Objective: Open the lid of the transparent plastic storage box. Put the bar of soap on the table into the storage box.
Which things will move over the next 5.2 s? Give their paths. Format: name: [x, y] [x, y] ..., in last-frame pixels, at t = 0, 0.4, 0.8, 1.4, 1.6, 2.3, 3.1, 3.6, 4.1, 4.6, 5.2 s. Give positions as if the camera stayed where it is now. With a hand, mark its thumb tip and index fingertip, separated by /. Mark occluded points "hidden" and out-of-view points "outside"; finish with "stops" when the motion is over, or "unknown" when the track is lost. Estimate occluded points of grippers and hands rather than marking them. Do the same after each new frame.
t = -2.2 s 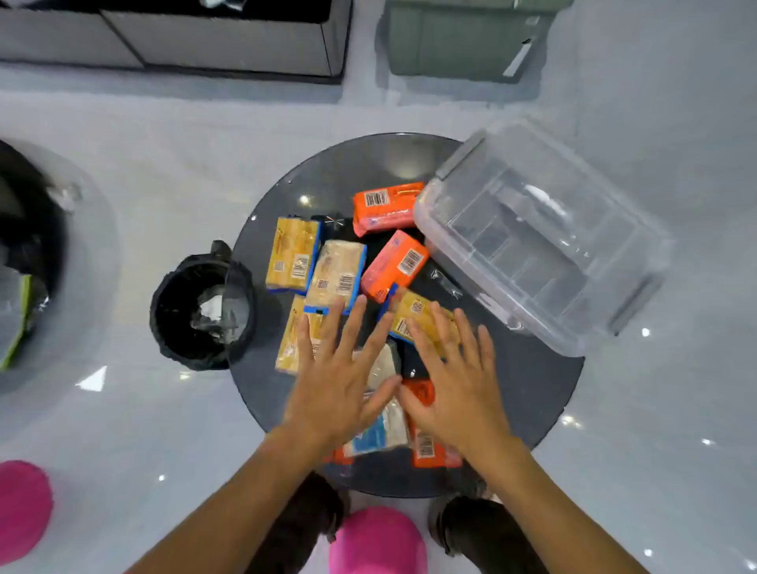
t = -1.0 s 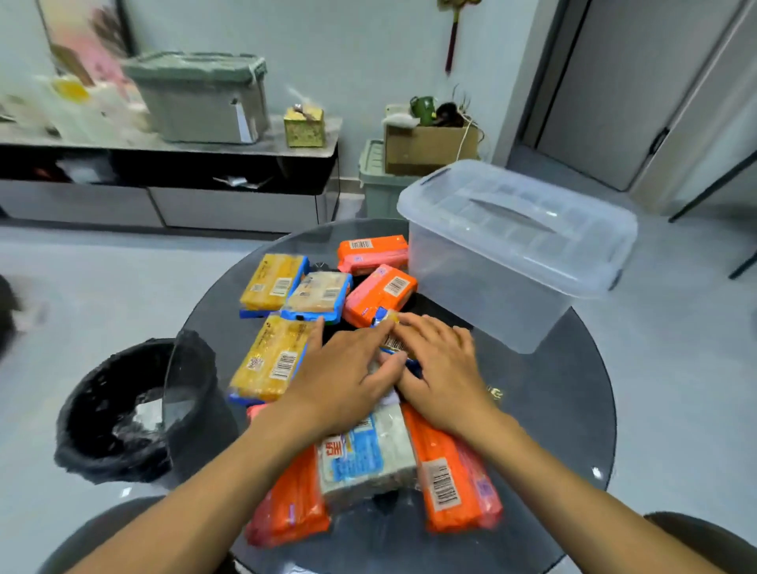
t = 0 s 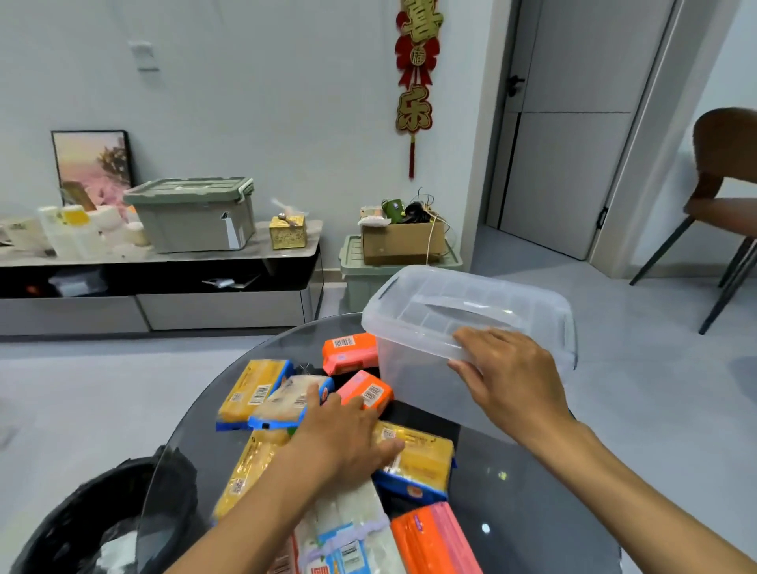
transparent plastic storage box: [464, 361] [460, 359] [457, 359] [460, 358] [460, 358] [460, 357] [461, 362] [465, 354] [427, 282] [429, 247] [501, 325]
transparent box lid with handle: [471, 316] [465, 314] [460, 314] [464, 313] [464, 313] [460, 317] [460, 318] [507, 253] [570, 246] [463, 389] [479, 419]
left hand: [397, 437]/[373, 411] [384, 325]/[385, 304] [397, 311]/[356, 303] [393, 313]/[386, 293] [395, 316]/[381, 301] [463, 364]/[452, 322] [462, 366]/[452, 318] [469, 375]/[447, 356] [412, 293]/[388, 306] [428, 283]/[392, 283] [495, 340]/[468, 331]
right hand: [455, 365]/[463, 344] [448, 372]/[457, 347] [448, 375]/[454, 347] [449, 378]/[455, 347] [449, 379]/[456, 348] [483, 368]/[520, 320] [473, 361]/[487, 347] [541, 302]/[551, 305] [584, 309]/[584, 322] [481, 452]/[490, 430] [483, 473]/[456, 413]

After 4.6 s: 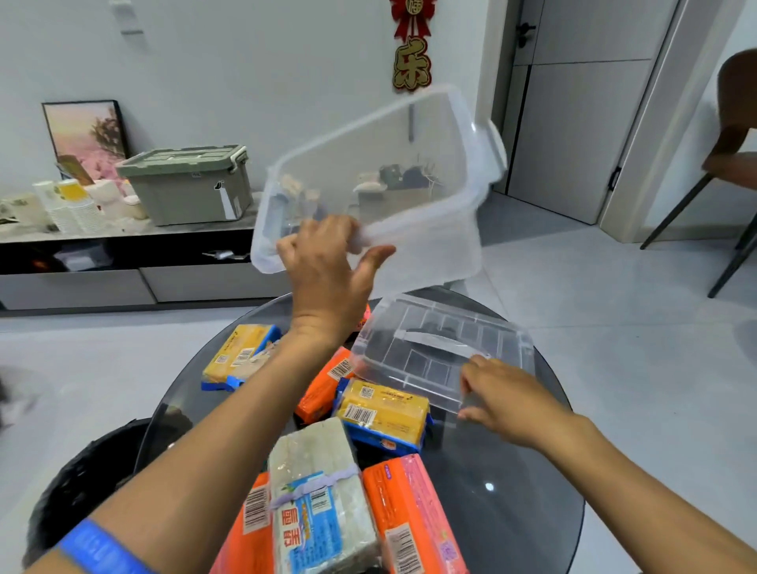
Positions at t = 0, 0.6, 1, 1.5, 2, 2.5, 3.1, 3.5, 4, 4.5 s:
transparent plastic storage box: [384, 201] [462, 281] [468, 269] [477, 287] [465, 310] [466, 312] [456, 317] stops
transparent box lid with handle: [440, 349] [455, 378] [453, 377] [461, 372] [458, 372] [458, 378] [447, 377] stops
small orange soap bar: [324, 386] [324, 386] [324, 386] [324, 386] [324, 386] [324, 386] [324, 386] [330, 362] [309, 284] [421, 244]
yellow soap bar in blue wrapper: [382, 415] [382, 415] [382, 415] [382, 415] [382, 415] [382, 415] [380, 412] [372, 394] [420, 327] [493, 275]
left hand: [393, 241]/[358, 243] [466, 299]/[439, 291] [467, 287]/[435, 277] [475, 308]/[446, 297] [463, 326]/[442, 312] [457, 331]/[443, 315] [341, 385]/[333, 354] [341, 375]/[335, 340] [318, 272]/[350, 278] [438, 243]/[424, 227]
right hand: [455, 409]/[466, 388] [456, 428]/[434, 373] [488, 418]/[470, 376] [468, 398]/[456, 377] [453, 409]/[447, 399] [446, 411]/[443, 400] [375, 439]/[378, 393] [368, 427]/[383, 382] [434, 297]/[383, 308] [473, 269]/[492, 239]

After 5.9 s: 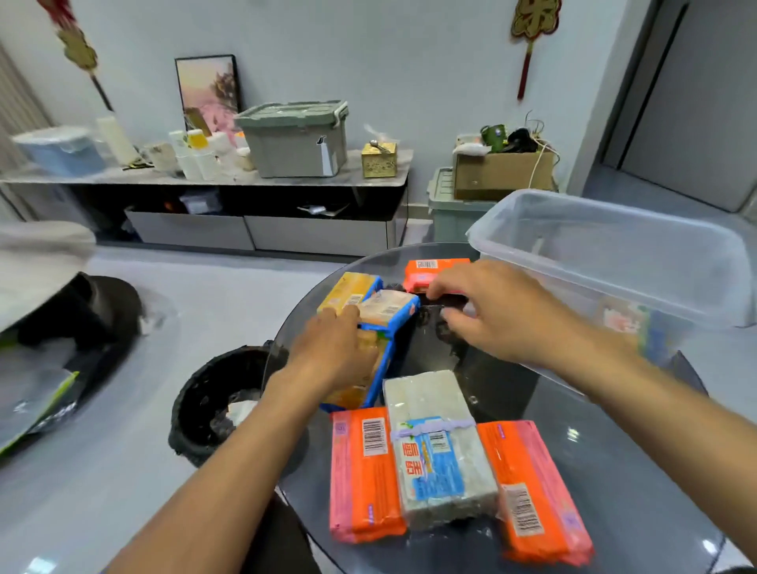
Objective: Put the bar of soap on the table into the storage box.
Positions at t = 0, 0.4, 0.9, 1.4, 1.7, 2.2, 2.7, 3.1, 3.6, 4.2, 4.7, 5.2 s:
yellow soap bar in blue wrapper: [361, 373] [363, 354] [333, 298] [394, 284] [515, 185] [539, 247] [519, 283] [512, 287] stops
beige soap bar in blue wrapper: [386, 310] [385, 301] [407, 300] [456, 281] [607, 181] [582, 290] [561, 314] stops
yellow soap bar in blue wrapper: [349, 293] [349, 293] hidden hidden hidden hidden hidden hidden [358, 287] [322, 274] [307, 237] [543, 186]
small orange soap bar: [435, 275] [435, 275] [435, 275] [435, 275] [435, 275] [435, 275] [435, 275] [435, 275] [435, 275] [392, 301] [423, 255] [640, 217]
left hand: [378, 351]/[360, 315] [379, 375]/[357, 315] [316, 289]/[343, 295] [421, 271]/[434, 275] [542, 167]/[539, 175] [548, 260]/[528, 240] [518, 261]/[512, 261] [460, 208]/[477, 199] [371, 306]/[353, 285] [314, 268]/[324, 270] [315, 231]/[326, 220] [581, 181]/[543, 146]
right hand: [445, 314]/[418, 292] [392, 334]/[364, 311] [442, 277]/[431, 267] [465, 228]/[458, 243] [627, 142]/[617, 143] [588, 269]/[587, 260] [588, 296]/[577, 303] [562, 222]/[549, 218] [410, 273]/[398, 250] [384, 324]/[391, 289] [415, 218]/[388, 242] [629, 204]/[649, 178]

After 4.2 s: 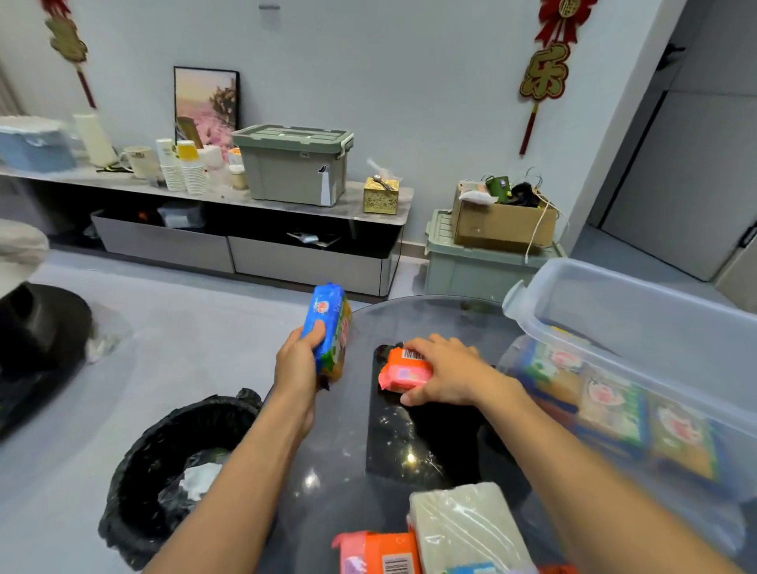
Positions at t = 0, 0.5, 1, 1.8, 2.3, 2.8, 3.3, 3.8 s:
yellow soap bar in blue wrapper: [328, 330] [330, 297] [644, 273] [617, 386] [612, 392] stops
small orange soap bar: [408, 369] [473, 336] [746, 321] [720, 438] [726, 460] stops
large orange soap bar: [378, 554] [378, 554] [378, 554] [378, 554] [378, 554] [378, 554] outside [425, 474]
large orange soap bar: outside outside outside outside outside outside outside [626, 518]
left hand: [322, 325]/[331, 325] [343, 293]/[353, 276] [701, 277]/[637, 225] [607, 362]/[600, 354] [662, 366]/[630, 370] [425, 552]/[419, 486] outside/[383, 509] [435, 450]/[460, 454]
right hand: [399, 400]/[406, 352] [477, 294]/[429, 312] [733, 304]/[754, 275] [717, 407]/[689, 387] [738, 367]/[694, 354] outside outside [664, 500]/[581, 477]

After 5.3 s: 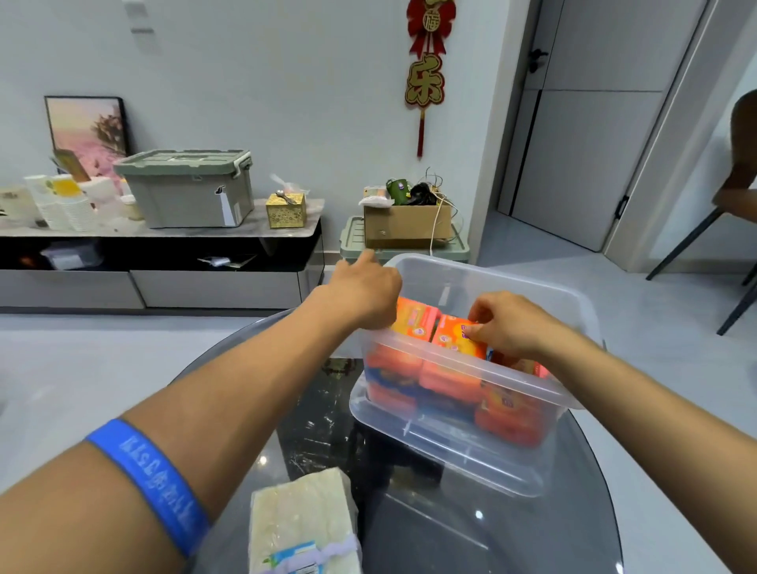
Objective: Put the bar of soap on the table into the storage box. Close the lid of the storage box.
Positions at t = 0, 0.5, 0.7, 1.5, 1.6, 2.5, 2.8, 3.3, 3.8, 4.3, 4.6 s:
transparent plastic storage box: [467, 355] [457, 368] [444, 374] [447, 377] [446, 377] [440, 377] [443, 373] [440, 369] [342, 383] [336, 375] [315, 373]
transparent box lid with handle: [452, 432] [452, 432] [452, 432] [452, 432] [452, 432] [452, 432] [452, 432] [452, 432] [452, 432] [452, 432] [462, 418]
large orange soap bar: [402, 335] [378, 351] stops
large orange soap bar: [457, 356] [434, 367] stops
white soap pack with blue label: [304, 527] [304, 527] [304, 527] outside outside [501, 357] stops
left hand: [389, 306]/[382, 302] [390, 360]/[362, 351] [374, 368]/[354, 351] [335, 358]/[346, 353] [339, 362]/[345, 355] [389, 384]/[354, 356] [419, 386]/[371, 373] [382, 385]/[337, 370] [285, 410]/[241, 409] [364, 415]/[337, 377] [345, 392]/[302, 396]
right hand: [465, 330]/[468, 323] [484, 326]/[483, 331] [490, 342]/[482, 346] outside/[304, 483] outside/[318, 469] [447, 342]/[481, 322] [558, 307]/[571, 289] [551, 387]/[539, 344] [445, 368]/[431, 331] [454, 420]/[452, 396] [444, 461]/[457, 440]

